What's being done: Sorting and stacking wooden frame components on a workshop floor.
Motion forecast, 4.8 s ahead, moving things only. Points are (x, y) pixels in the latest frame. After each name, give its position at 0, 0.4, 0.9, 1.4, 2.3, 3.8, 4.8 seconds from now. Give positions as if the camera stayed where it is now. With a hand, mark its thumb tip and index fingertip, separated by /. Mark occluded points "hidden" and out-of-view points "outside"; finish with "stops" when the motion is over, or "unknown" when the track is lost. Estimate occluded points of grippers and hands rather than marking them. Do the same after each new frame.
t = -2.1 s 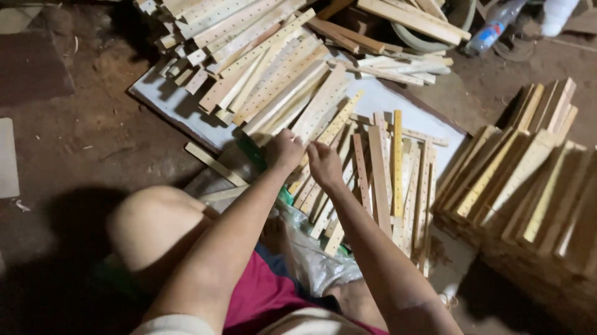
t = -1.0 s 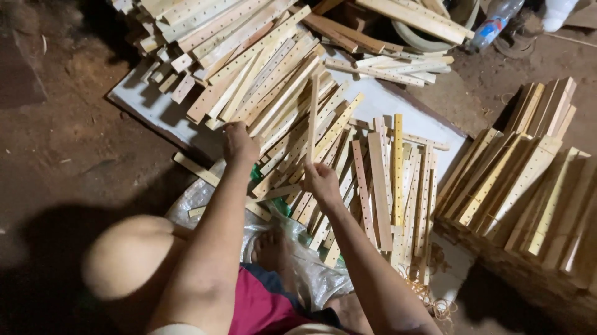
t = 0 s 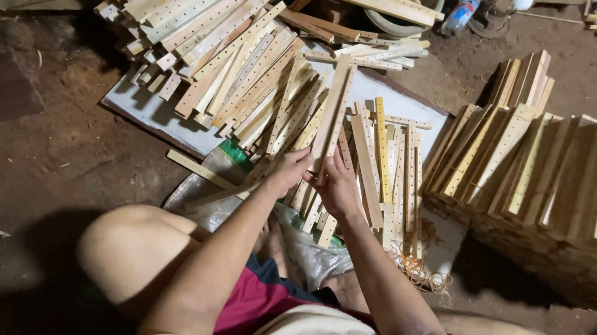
bundle of drilled wooden slats: (332, 119) (316, 132) (279, 123) (244, 92) (302, 102) (294, 75) (295, 64)
left hand: (312, 158)/(311, 149) (318, 153)/(326, 144) (290, 119)/(291, 135) (238, 83)/(257, 104) (320, 105)/(316, 122) (316, 69)/(303, 85) (314, 75)/(304, 82)
right hand: (327, 158)/(332, 146) (324, 168)/(330, 152) (294, 166)/(286, 176) (284, 132)/(286, 142) (313, 158)/(313, 175) (327, 119)/(332, 109) (313, 137)/(315, 146)

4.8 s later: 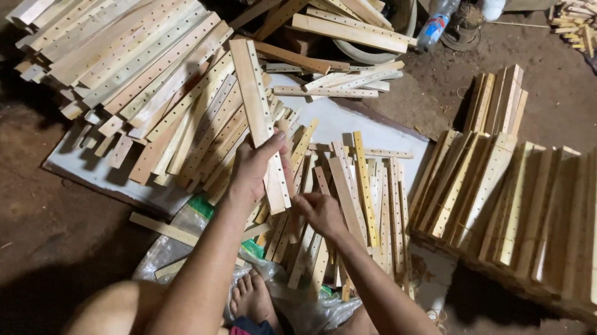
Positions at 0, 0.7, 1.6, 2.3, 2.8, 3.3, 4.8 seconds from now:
bundle of drilled wooden slats: (260, 126) (267, 113) (264, 121) (270, 117) (270, 118) (268, 120) (299, 177)
greyish drilled wooden slat: hidden (308, 96) (310, 154) (323, 190) stops
whitish drilled wooden slat: hidden hidden (337, 79) (341, 76) (355, 114) (341, 148) (341, 148)
left hand: (282, 139)/(273, 141) (288, 125)/(281, 129) (290, 131)/(268, 135) (290, 127)/(280, 130) (290, 128)/(265, 136) (291, 131)/(281, 134) (322, 194)/(312, 197)
right hand: (289, 198)/(292, 203) (335, 50)/(345, 71) (333, 201)/(333, 197) (307, 88)/(321, 106) (339, 161)/(348, 178) (329, 102)/(328, 92) (309, 250)/(307, 237)

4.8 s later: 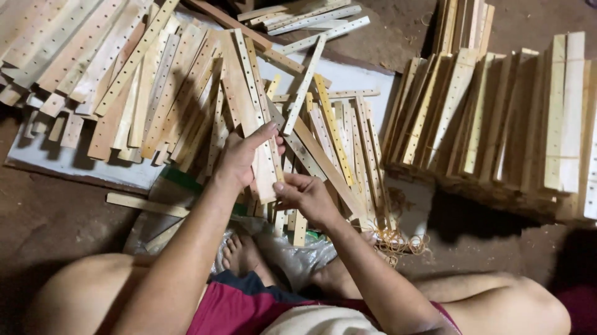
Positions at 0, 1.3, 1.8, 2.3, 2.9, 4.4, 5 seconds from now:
bundle of drilled wooden slats: (252, 115) (129, 137) (149, 127) (154, 126) (114, 135) (169, 144) (196, 137)
left hand: (276, 128)/(271, 135) (131, 126)/(158, 121) (108, 135)/(164, 122) (135, 128)/(174, 131) (110, 123)/(135, 121) (168, 126)/(186, 120) (205, 130)/(212, 138)
right hand: (274, 184)/(273, 175) (246, 160)/(246, 171) (248, 157)/(258, 152) (187, 184)/(186, 160) (224, 179)/(227, 181) (259, 215)/(259, 221) (266, 226)/(276, 236)

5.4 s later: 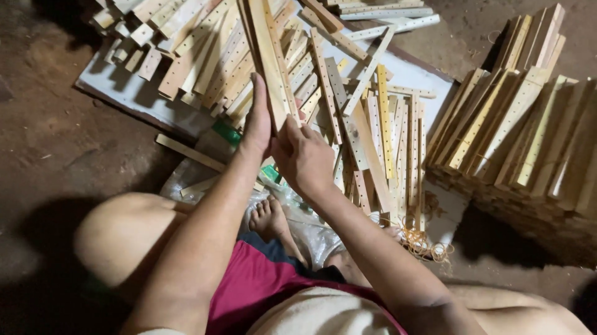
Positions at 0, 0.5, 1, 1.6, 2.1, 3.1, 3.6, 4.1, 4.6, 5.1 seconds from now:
bundle of drilled wooden slats: (271, 73) (241, 75) (251, 80) (278, 82) (260, 82) (283, 81) (368, 91) (413, 149) (431, 160) (432, 173)
left hand: (252, 74)/(289, 89) (253, 71)/(257, 80) (265, 79)/(268, 87) (295, 82)/(294, 86) (279, 82)/(279, 87) (301, 85)/(295, 89) (387, 111)/(383, 116) (451, 126)/(437, 135) (470, 147)/(454, 150) (472, 166)/(458, 157)
right hand: (271, 143)/(284, 117) (324, 119)/(333, 124) (318, 111)/(316, 110) (295, 120)/(303, 110) (304, 123)/(303, 110) (327, 138)/(328, 132) (351, 165)/(355, 154) (448, 199)/(448, 198) (446, 214)/(444, 211) (466, 196)/(462, 199)

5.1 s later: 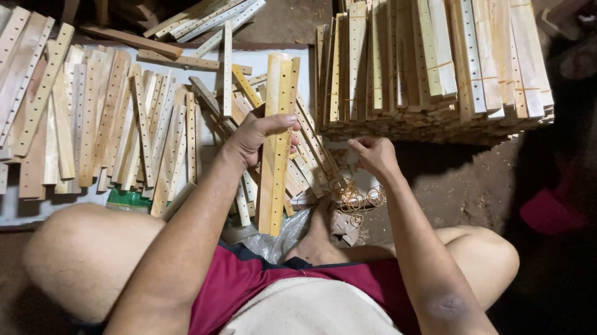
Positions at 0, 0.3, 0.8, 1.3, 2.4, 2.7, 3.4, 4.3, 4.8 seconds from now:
bundle of drilled wooden slats: (277, 144) (273, 150) (270, 150) (268, 161) (263, 130) (273, 161) (267, 157) (291, 165) (304, 184)
left hand: (299, 122)/(295, 119) (291, 128)/(285, 121) (288, 128)/(286, 122) (287, 142)/(291, 139) (248, 83)/(168, 55) (301, 199)/(295, 176) (278, 132)/(268, 134) (314, 146)/(312, 147) (328, 168)/(332, 165)
right hand: (347, 142)/(349, 145) (349, 164)/(349, 155) (339, 143)/(338, 146) (304, 130)/(303, 133) (292, 174)/(284, 166) (307, 160)/(297, 159) (352, 161)/(350, 158) (355, 126)/(346, 133) (330, 130)/(327, 150)

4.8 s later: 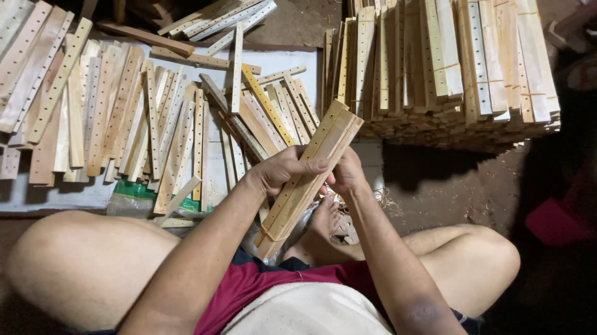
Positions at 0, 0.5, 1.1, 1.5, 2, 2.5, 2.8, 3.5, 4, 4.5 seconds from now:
bundle of drilled wooden slats: (308, 180) (295, 174) (287, 181) (290, 171) (278, 128) (265, 104) (381, 58) (530, 1) (524, 22) (524, 37)
left hand: (332, 164)/(337, 163) (316, 150)/(320, 154) (317, 184)/(312, 177) (323, 170)/(315, 144) (289, 99)/(289, 89) (254, 50)/(248, 66) outside/(365, 28) (525, 32)/(498, 28) (450, 29)/(427, 21) (280, 89)/(278, 87)
right hand: (336, 128)/(332, 149) (329, 133)/(323, 152) (367, 98)/(343, 114) (407, 31)/(379, 10) (410, 60)/(364, 48) (289, 192)/(290, 176) (350, 137)/(385, 85) (482, 63)/(496, 56) (458, 55)/(464, 51) (311, 125)/(313, 117)

